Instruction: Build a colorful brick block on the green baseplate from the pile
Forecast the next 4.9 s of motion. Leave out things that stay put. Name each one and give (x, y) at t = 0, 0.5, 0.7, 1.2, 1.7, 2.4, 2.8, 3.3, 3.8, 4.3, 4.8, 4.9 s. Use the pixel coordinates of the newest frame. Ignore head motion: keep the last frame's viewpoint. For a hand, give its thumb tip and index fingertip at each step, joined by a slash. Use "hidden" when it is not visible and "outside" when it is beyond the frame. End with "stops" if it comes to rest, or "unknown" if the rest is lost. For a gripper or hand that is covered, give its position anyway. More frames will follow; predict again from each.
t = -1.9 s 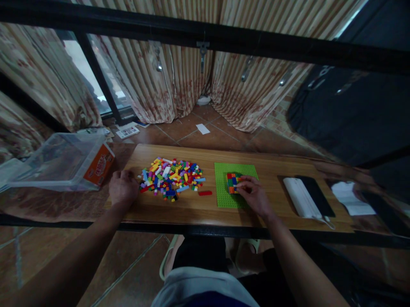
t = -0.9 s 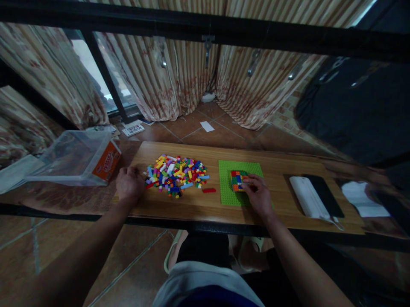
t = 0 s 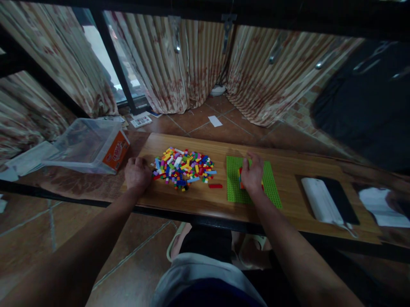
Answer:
right hand: (247, 158)/(245, 153) (230, 171)/(223, 164) (202, 200)/(193, 195) (218, 197)/(213, 193) (199, 185)/(193, 181) (201, 184)/(196, 181) (191, 175)/(190, 173) (195, 178)/(192, 180) (196, 179)/(190, 176) (199, 178)/(196, 176) (193, 178)/(189, 179) (191, 180)/(186, 181)

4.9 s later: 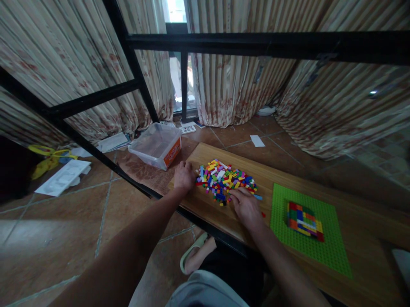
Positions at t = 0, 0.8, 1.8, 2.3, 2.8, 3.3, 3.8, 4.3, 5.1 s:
right hand: (233, 195)/(226, 195) (221, 194)/(220, 191) (233, 197)/(228, 198) (239, 217)/(233, 216) (245, 207)/(239, 204) (237, 194)/(232, 188) (237, 193)/(234, 194) (233, 193)/(233, 190) (233, 194)/(229, 192)

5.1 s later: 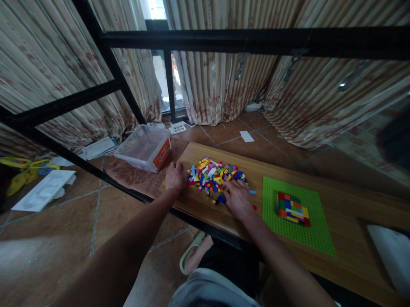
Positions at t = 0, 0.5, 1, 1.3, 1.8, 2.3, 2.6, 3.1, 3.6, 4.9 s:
small light green brick: hidden hidden hidden hidden hidden (226, 181) (232, 191) (281, 212) (282, 215) (291, 210)
right hand: (226, 191)/(222, 189) (226, 190)/(223, 190) (230, 189)/(227, 187) (233, 190)/(229, 188) (232, 190)/(228, 187) (227, 185)/(221, 183) (233, 190)/(228, 196) (285, 214)/(278, 207) (288, 217)/(279, 212) (296, 211)/(292, 205)

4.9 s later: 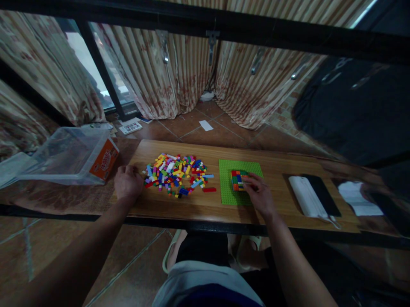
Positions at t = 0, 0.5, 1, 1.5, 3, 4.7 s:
right hand: (244, 184)/(241, 180) (243, 182)/(243, 179) (243, 182)/(242, 179) (261, 179)/(258, 176) (233, 180)/(251, 175) (309, 208)/(304, 203)

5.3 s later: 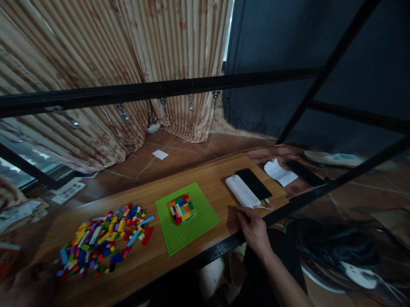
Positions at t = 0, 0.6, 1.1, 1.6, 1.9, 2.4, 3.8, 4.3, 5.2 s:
long light blue brick: (147, 221) (147, 221) (147, 221) (147, 221) (147, 221) (146, 227) (170, 209) stops
right hand: (239, 213)/(235, 209) (193, 206)/(189, 200) (166, 204)/(171, 192) (164, 208)/(168, 196) (155, 224)/(153, 219) (147, 227)/(147, 227) (176, 206)/(176, 207) (178, 206)/(177, 207) (169, 196)/(173, 201)

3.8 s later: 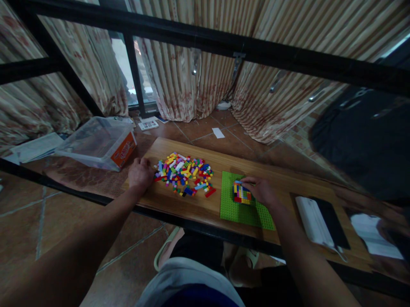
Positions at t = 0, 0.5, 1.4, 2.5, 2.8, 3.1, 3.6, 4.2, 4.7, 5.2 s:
red brick: hidden hidden hidden (196, 182) (204, 180) (230, 189) (254, 194) (244, 189) (241, 187) (239, 185)
right hand: (242, 184)/(239, 184) (242, 184)/(239, 184) (241, 171)/(239, 178) (195, 185)/(195, 181) (201, 182)/(197, 176) (228, 192)/(227, 187) (254, 195)/(254, 192) (243, 192)/(242, 185) (241, 190)/(242, 188) (241, 187)/(240, 183)

